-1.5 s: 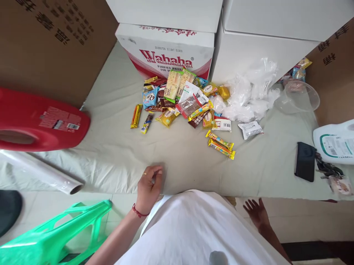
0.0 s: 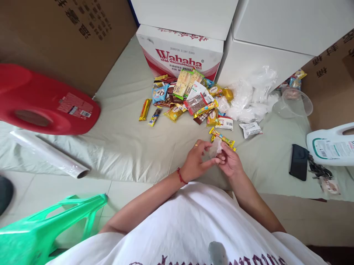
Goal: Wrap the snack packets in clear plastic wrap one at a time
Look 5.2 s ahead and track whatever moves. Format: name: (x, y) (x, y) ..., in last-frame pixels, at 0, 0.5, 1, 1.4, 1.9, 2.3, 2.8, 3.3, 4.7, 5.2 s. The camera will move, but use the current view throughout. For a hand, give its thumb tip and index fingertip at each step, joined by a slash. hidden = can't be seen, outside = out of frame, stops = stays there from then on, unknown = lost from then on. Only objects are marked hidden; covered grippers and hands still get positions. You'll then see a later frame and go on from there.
clear plastic wrap sheet: (215, 148) (208, 148) (198, 147) (195, 155) (200, 146) (204, 149) (197, 138) (202, 153) (196, 149) (194, 155)
left hand: (216, 157)/(212, 151) (197, 143)/(193, 145) (195, 142)/(190, 148) (183, 139)/(185, 147) (183, 146)/(186, 156) (193, 144)/(195, 158) (185, 141)/(183, 144) (190, 153)/(194, 154) (190, 153)/(189, 156) (177, 149)/(178, 152)
right hand: (222, 142)/(223, 148) (223, 146)/(226, 149) (200, 162)/(200, 157) (210, 147)/(213, 152) (212, 143)/(216, 146) (212, 147)/(215, 152) (211, 156)/(209, 159) (196, 144)/(201, 143) (211, 144)/(211, 151) (215, 143)/(214, 150)

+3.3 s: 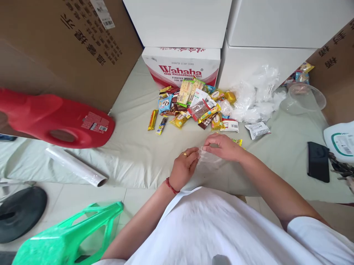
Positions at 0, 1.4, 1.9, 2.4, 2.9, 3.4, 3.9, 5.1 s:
clear plastic wrap sheet: (208, 157) (203, 153) (201, 160) (207, 157) (205, 158) (199, 152) (204, 151) (190, 162)
left hand: (197, 158)/(201, 158) (197, 157)/(196, 160) (183, 154)/(185, 157) (197, 167)/(200, 159) (194, 152)/(194, 155) (181, 135)/(183, 137) (187, 141)/(181, 141) (164, 174)/(161, 174)
right hand: (202, 148)/(206, 147) (217, 147)/(218, 154) (221, 146)/(220, 153) (214, 162)/(213, 156) (218, 161)/(215, 155) (218, 164)/(211, 160) (228, 163)/(224, 156) (204, 141)/(208, 142)

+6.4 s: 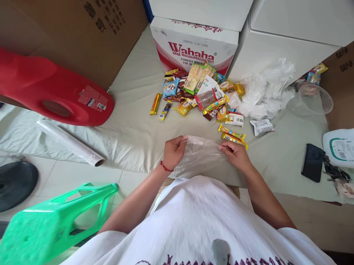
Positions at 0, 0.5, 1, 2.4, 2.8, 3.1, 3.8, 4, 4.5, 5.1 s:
clear plastic wrap sheet: (199, 154) (198, 151) (195, 149) (201, 151) (196, 149) (193, 145) stops
pair of yellow snack bars: (233, 136) (233, 136) (233, 136) (233, 136) (233, 136) (233, 136) (233, 136) (233, 136) (233, 137) (227, 146)
left hand: (187, 139)/(182, 150) (183, 136)/(187, 148) (174, 133)/(188, 143) (200, 136)/(198, 137) (176, 127)/(174, 133) (169, 126)/(168, 131) (165, 134)/(157, 133) (167, 140)/(158, 135) (167, 146)/(169, 141) (174, 150)/(173, 139)
right hand: (219, 148)/(219, 149) (215, 157)/(216, 140) (208, 141)/(207, 133) (212, 127)/(221, 130) (222, 140)/(220, 135) (224, 114)/(228, 115) (220, 147)/(222, 151) (229, 151)/(233, 153) (234, 144)/(235, 133) (217, 152)/(224, 148)

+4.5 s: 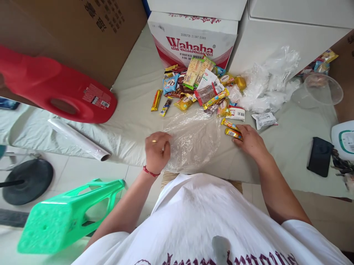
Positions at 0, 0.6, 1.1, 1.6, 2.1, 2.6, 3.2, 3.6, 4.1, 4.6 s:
clear plastic wrap sheet: (194, 140) (194, 140) (202, 143) stops
pair of yellow snack bars: (232, 130) (225, 137) (233, 136) (223, 142) (211, 141) (199, 139) (203, 141) (202, 140) (204, 142) (202, 139)
left hand: (168, 141)/(170, 136) (175, 145)/(175, 134) (181, 147)/(183, 136) (186, 144)/(189, 136) (186, 146)/(187, 132) unknown
right hand: (235, 139)/(236, 128) (218, 147)/(225, 143) (230, 146)/(239, 143) (225, 150)/(230, 142) (213, 150)/(213, 138) (207, 145)/(207, 143) (207, 149)/(208, 139) (206, 149)/(203, 135) (210, 151)/(210, 140) (207, 147)/(208, 136)

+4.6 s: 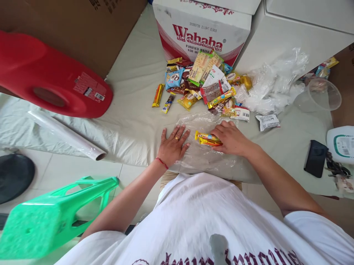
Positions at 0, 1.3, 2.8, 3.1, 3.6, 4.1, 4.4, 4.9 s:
pair of yellow snack bars: (209, 139) (208, 140) (205, 138) (205, 138) (205, 144) (203, 146) (206, 146) (211, 143)
yellow and red snack bar: (158, 95) (158, 95) (204, 123) (204, 132) (203, 138) (201, 139) (205, 141) (211, 139)
left hand: (189, 144)/(190, 130) (188, 144)/(191, 130) (187, 143)/(190, 130) (187, 142)/(190, 130) (187, 142)/(189, 129) (186, 141)/(188, 130) (183, 138)/(184, 128) (180, 166)/(187, 155)
right hand: (212, 147)/(212, 135) (212, 147)/(208, 136) (201, 128)/(199, 120) (205, 134)/(204, 130) (206, 149)/(201, 133) (206, 144)/(200, 136) (209, 148)/(205, 137) (225, 168)/(220, 166)

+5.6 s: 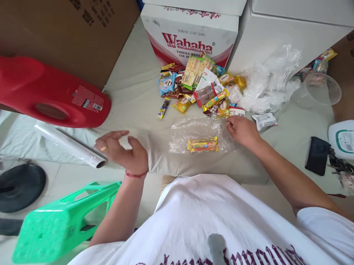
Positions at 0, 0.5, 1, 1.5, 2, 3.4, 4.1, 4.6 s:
clear plastic wrap sheet: (201, 136) (202, 136) (199, 142) (199, 142) (207, 141) (209, 146) (271, 114) (307, 95)
pair of yellow snack bars: (203, 146) (203, 146) (200, 146) (198, 143) (205, 140) (210, 146) (273, 113) (307, 95)
yellow and red snack bar: (202, 142) (202, 142) (200, 142) (197, 140) (205, 137) (213, 143) (276, 111) (310, 93)
left hand: (137, 139)/(138, 134) (198, 146)/(202, 143) (195, 143)/(192, 145) (181, 138)/(175, 134) (196, 139)/(199, 140) (210, 161)/(212, 152) (175, 159)/(176, 156) (159, 130)/(158, 126)
right hand: (227, 125)/(224, 123) (202, 121)/(201, 119) (210, 148)/(199, 146) (202, 156)/(191, 148) (202, 163)/(196, 154) (214, 150)/(208, 143) unknown

